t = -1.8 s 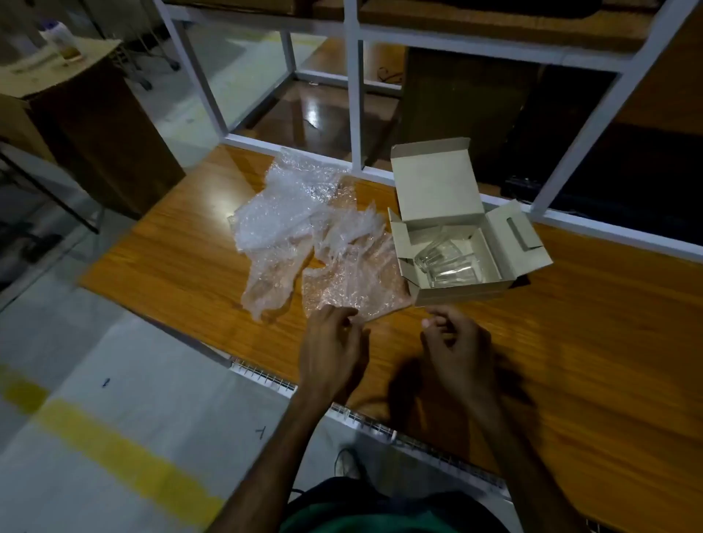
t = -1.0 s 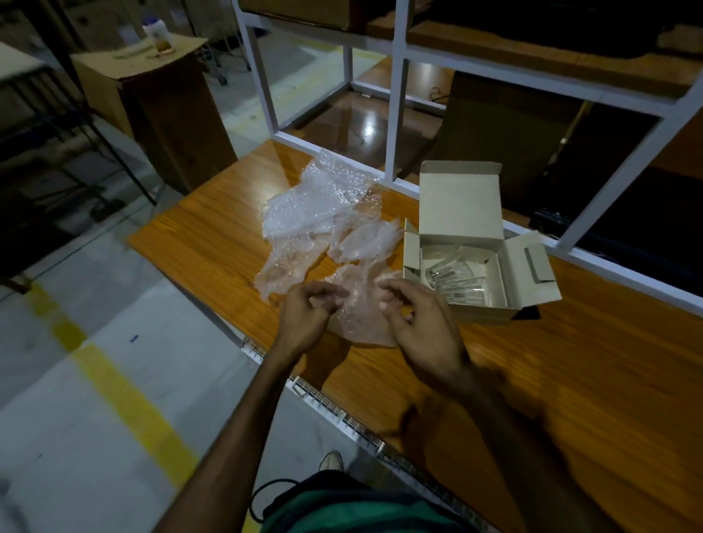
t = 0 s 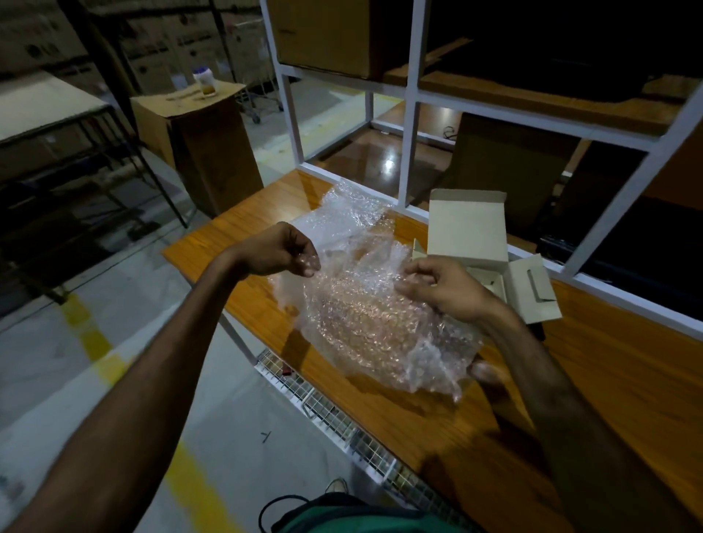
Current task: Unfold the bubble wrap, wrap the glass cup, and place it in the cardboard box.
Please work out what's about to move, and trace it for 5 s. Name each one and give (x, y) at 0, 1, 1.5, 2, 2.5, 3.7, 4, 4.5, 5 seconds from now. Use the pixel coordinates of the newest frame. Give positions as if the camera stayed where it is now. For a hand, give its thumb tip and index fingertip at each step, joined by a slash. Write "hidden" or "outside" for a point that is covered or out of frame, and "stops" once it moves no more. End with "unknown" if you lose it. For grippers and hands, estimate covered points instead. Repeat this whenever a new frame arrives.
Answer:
long bubble wrap sheet: (376, 323) (391, 352) (406, 358) (422, 364) (411, 362) (415, 368) stops
clear glass cup: (469, 308) (469, 308) (469, 308) (469, 308) (469, 308) (468, 306) (477, 299) (413, 344) (393, 342)
left hand: (310, 272)/(315, 268) (307, 292)/(308, 288) unknown
right hand: (398, 284)/(396, 278) (488, 356)/(490, 342) unknown

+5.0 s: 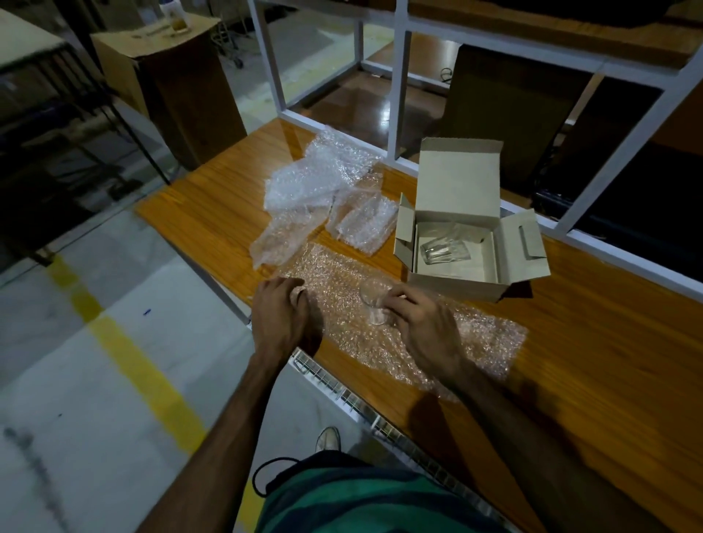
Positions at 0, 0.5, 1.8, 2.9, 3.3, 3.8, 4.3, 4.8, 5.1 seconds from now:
long bubble wrap sheet: (376, 327) (370, 322) (395, 328) (413, 336) (413, 338) (418, 335) stops
left hand: (302, 294)/(300, 284) (281, 288)/(273, 274) (329, 282)/(343, 286) (369, 292)/(362, 280) (375, 290)/(365, 273) (373, 298)/(376, 283) (372, 295)/(376, 283) (376, 298)/(384, 299) (370, 292)/(383, 289)
right hand: (391, 316)/(386, 304) (383, 315)/(383, 302) (388, 308)/(388, 296) (385, 295)/(391, 290) (381, 292)/(394, 277) (380, 285)/(394, 291) (377, 303)/(383, 289) (375, 299)/(387, 296) (383, 301)/(386, 291)

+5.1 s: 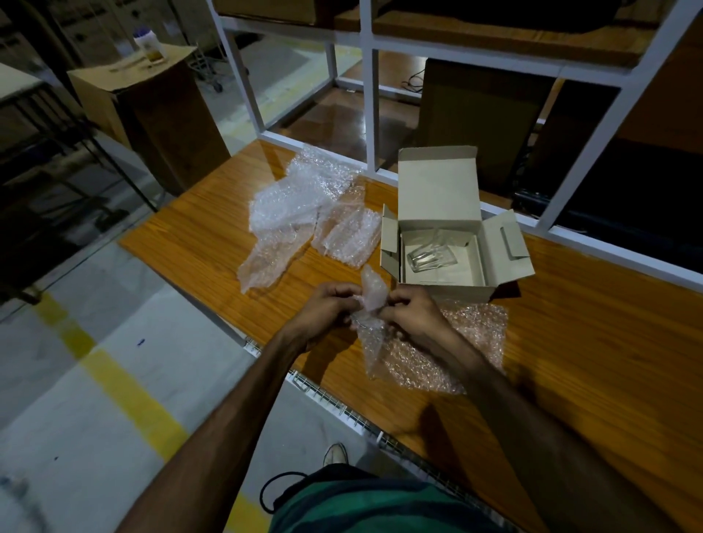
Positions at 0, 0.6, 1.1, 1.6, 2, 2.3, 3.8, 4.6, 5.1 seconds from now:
long bubble wrap sheet: (409, 347) (412, 350) (412, 357) (415, 359) (412, 363) (406, 371) (400, 352) (386, 345) (376, 340)
left hand: (359, 306)/(372, 301) (371, 307)/(370, 307) (365, 311)/(357, 303) (376, 312)/(371, 304) (375, 314)/(374, 308) (366, 312)/(375, 309) (379, 313)/(373, 309) (392, 316)/(379, 275) (385, 310)/(372, 312)
right hand: (373, 313)/(375, 304) (372, 309)/(370, 277) (371, 310)/(372, 293) (369, 310)/(380, 297) (405, 300)/(403, 293) (391, 319)/(405, 290) (388, 310)/(391, 292) (386, 300)/(390, 302) (385, 306)/(394, 304)

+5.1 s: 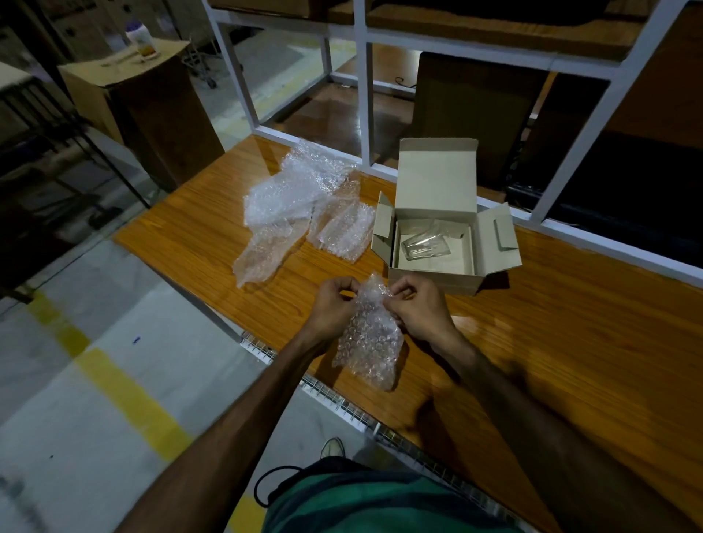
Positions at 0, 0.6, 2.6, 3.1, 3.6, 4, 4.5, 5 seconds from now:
long bubble wrap sheet: (371, 331) (373, 328) (373, 316) (373, 308) (370, 305) (374, 305) stops
left hand: (379, 301)/(367, 304) (365, 324)/(371, 287) (368, 317)/(365, 299) (359, 297)/(362, 297) (374, 334)/(361, 318) (367, 319)/(360, 316) (386, 335)/(366, 272) (384, 325)/(375, 291)
right hand: (380, 298)/(389, 296) (379, 311)/(387, 298) (381, 328)/(371, 295) (370, 308)/(375, 281) (370, 305)/(376, 280) (373, 306)/(375, 284) (376, 313)/(369, 290) (373, 313)/(373, 289)

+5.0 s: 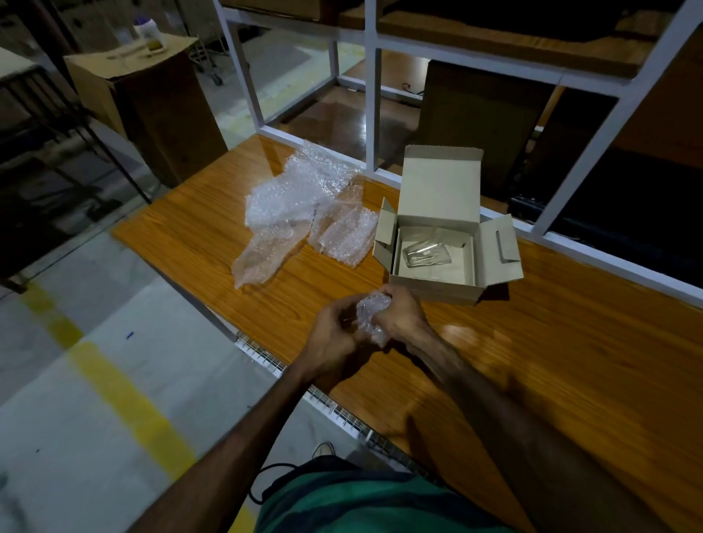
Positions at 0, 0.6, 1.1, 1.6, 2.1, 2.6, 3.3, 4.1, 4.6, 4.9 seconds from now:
left hand: (383, 333)/(375, 298) (366, 326)/(363, 290) (365, 324)/(361, 286) (384, 328)/(379, 286) (387, 320)/(377, 286) (389, 321)/(381, 287) (377, 339)/(366, 285) (377, 328)/(379, 299) (389, 336)/(368, 281) (390, 329)/(388, 303)
right hand: (372, 320)/(373, 296) (381, 317)/(373, 291) (378, 309)/(380, 307) (391, 312)/(393, 307) (396, 300)/(389, 298) (385, 329)/(377, 318) (383, 321)/(373, 314) (388, 315)/(396, 286) (381, 318)/(387, 303) (386, 312)/(387, 304)

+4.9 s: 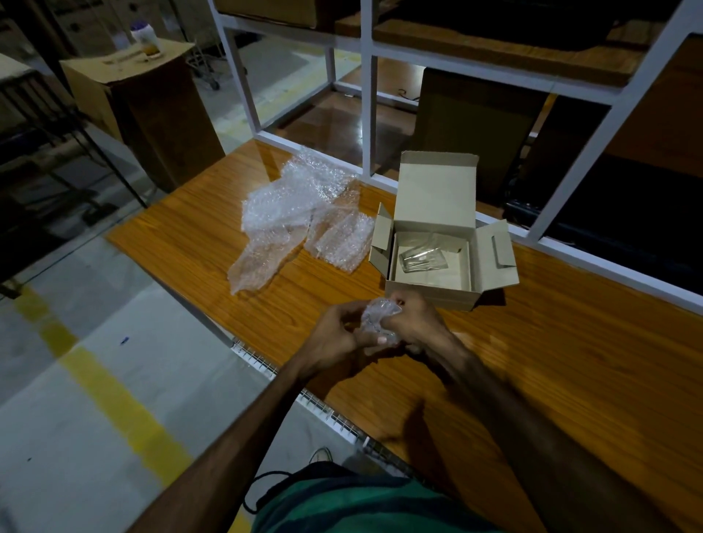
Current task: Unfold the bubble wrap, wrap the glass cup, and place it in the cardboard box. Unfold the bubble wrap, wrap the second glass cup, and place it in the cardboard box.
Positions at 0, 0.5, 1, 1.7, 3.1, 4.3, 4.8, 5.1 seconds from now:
long bubble wrap sheet: (380, 321) (416, 299) (455, 266) (449, 251) (425, 268) stops
small folded bubble wrap sheet: (338, 235) (338, 235) (338, 235) (338, 235) (338, 235) (346, 231) (335, 205) (323, 218)
left hand: (387, 335)/(385, 309) (419, 300)/(412, 277) (459, 293)/(441, 231) (441, 256)/(451, 224) (383, 250)/(389, 237) (327, 250)/(326, 251) (314, 208)/(316, 210) (309, 219)/(305, 217)
right hand: (382, 318)/(383, 309) (421, 309)/(421, 262) (453, 278)/(459, 239) (453, 269)/(452, 220) (435, 271)/(444, 248) (420, 236)/(424, 233) (357, 208)/(368, 189) (306, 230)/(328, 184)

